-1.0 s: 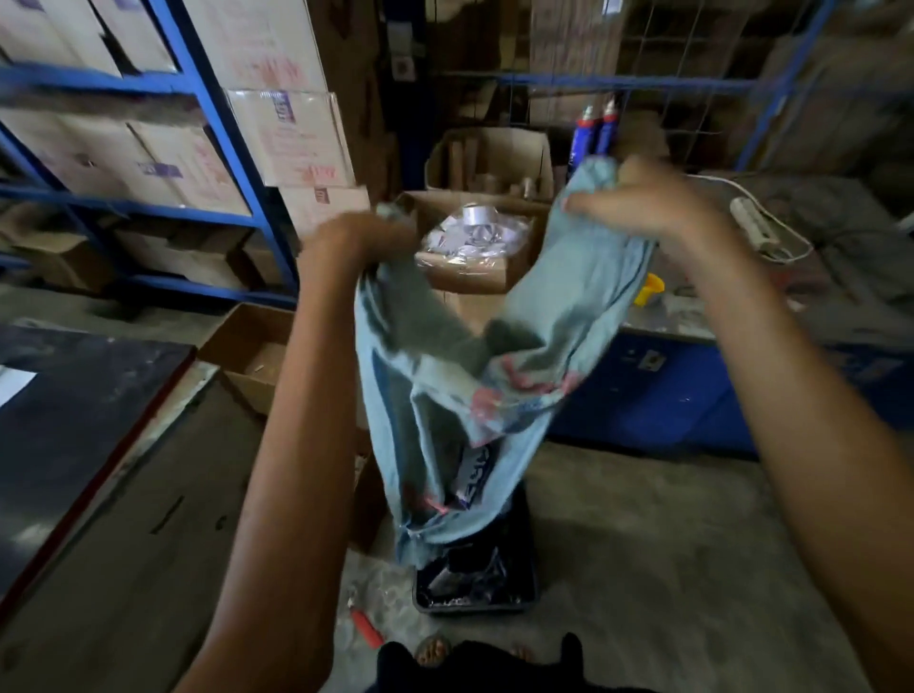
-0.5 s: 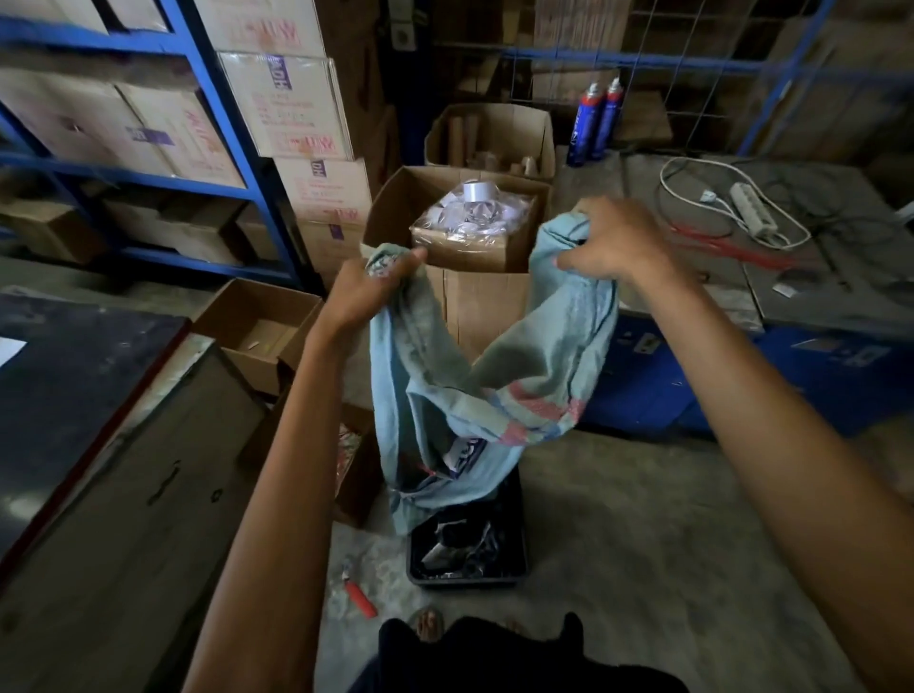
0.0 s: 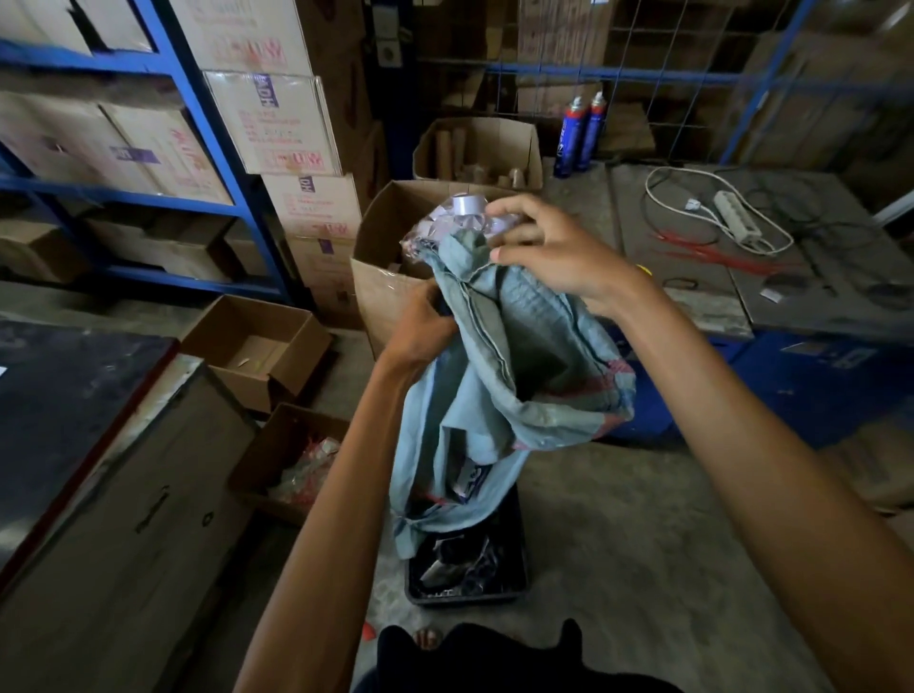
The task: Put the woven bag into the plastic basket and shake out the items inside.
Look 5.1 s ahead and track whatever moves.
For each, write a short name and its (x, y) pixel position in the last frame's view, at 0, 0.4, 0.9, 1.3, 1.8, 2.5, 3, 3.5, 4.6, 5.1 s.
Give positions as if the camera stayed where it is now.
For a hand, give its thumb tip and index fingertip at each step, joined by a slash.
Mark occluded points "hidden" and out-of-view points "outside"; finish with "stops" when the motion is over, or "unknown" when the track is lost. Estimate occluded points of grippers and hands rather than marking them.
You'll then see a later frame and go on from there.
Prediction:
light blue woven bag: (493, 379) (471, 348) (484, 365) (513, 334) (487, 297) (484, 338) (523, 368) (521, 352) (582, 325) (577, 355)
left hand: (467, 318)/(466, 292) (455, 275)/(443, 249) (504, 282)/(494, 249) (525, 286)/(496, 197) (513, 331)/(504, 315) (466, 241)/(481, 254) (471, 383)/(420, 412) (546, 346)/(520, 337) (497, 336)/(408, 246) (526, 356)/(497, 310)
right hand: (490, 253)/(484, 216) (533, 366)/(563, 267) (525, 265)/(552, 227) (493, 320)/(514, 308) (479, 262)/(539, 213) (512, 343)/(537, 319) (561, 289)/(567, 260) (525, 247)/(514, 191) (615, 319)/(611, 221) (607, 350)/(608, 248)

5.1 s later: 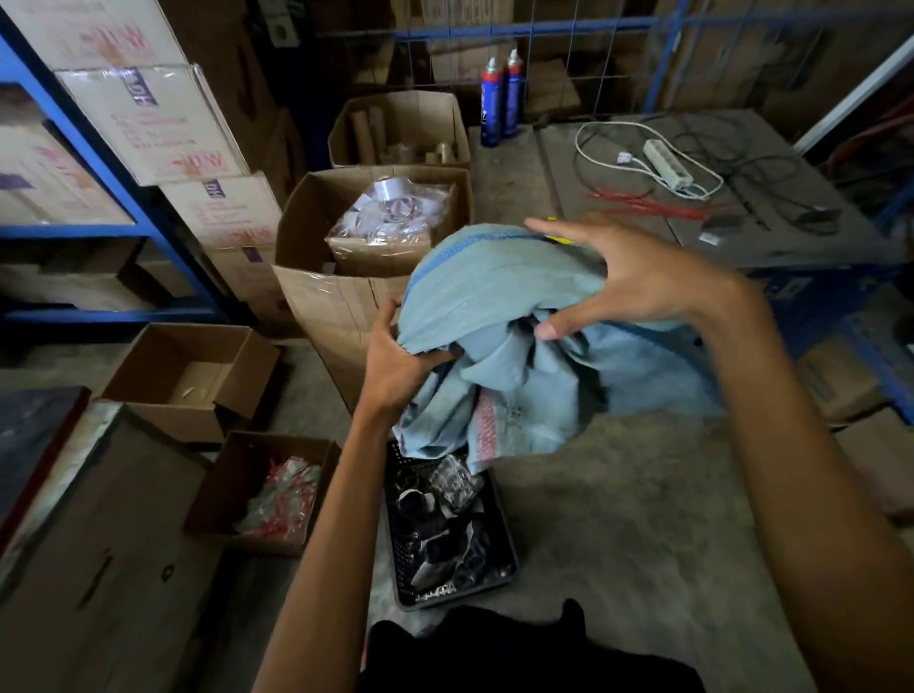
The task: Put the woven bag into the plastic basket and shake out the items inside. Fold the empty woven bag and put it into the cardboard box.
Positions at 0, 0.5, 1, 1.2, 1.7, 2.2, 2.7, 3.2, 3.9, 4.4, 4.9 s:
light blue woven bag: (521, 336) (469, 337) (286, 427) (211, 464) (230, 468) (297, 477) (298, 460) stops
red utility knife: (354, 635) (354, 635) (354, 635) (354, 635) (354, 635) (354, 635) (354, 635) (354, 635) (347, 621) (243, 685) outside
left hand: (460, 352)/(421, 304) (459, 330)/(431, 319) (256, 432)/(234, 438) (167, 484)/(165, 496) (181, 492)/(202, 489) (250, 486)/(255, 502) (227, 522)/(223, 522) outside outside/(296, 692) outside outside
right hand: (538, 336)/(526, 218) (481, 345)/(482, 325) (286, 431)/(299, 365) (182, 477)/(212, 395) (196, 479)/(219, 441) (257, 492)/(279, 479) (260, 522)/(268, 493) (333, 651)/(337, 629) (353, 637)/(356, 625) outside/(249, 692) outside

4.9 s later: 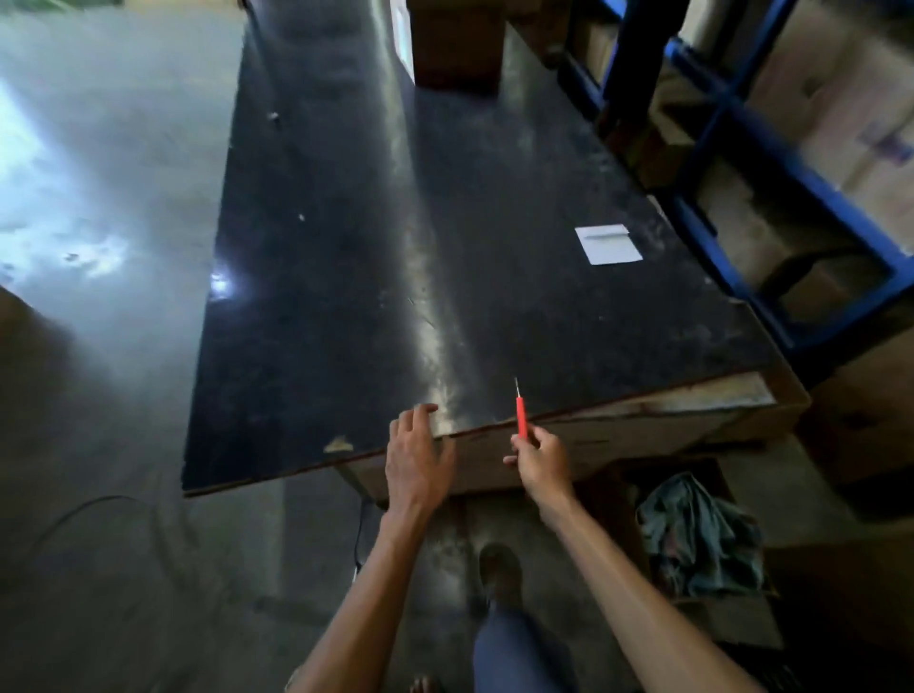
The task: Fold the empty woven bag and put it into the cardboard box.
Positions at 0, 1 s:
red utility knife: (521, 414) (490, 329)
left hand: (446, 441)/(434, 410) (426, 366)/(406, 341)
right hand: (516, 443)/(508, 440) (488, 343)/(500, 331)

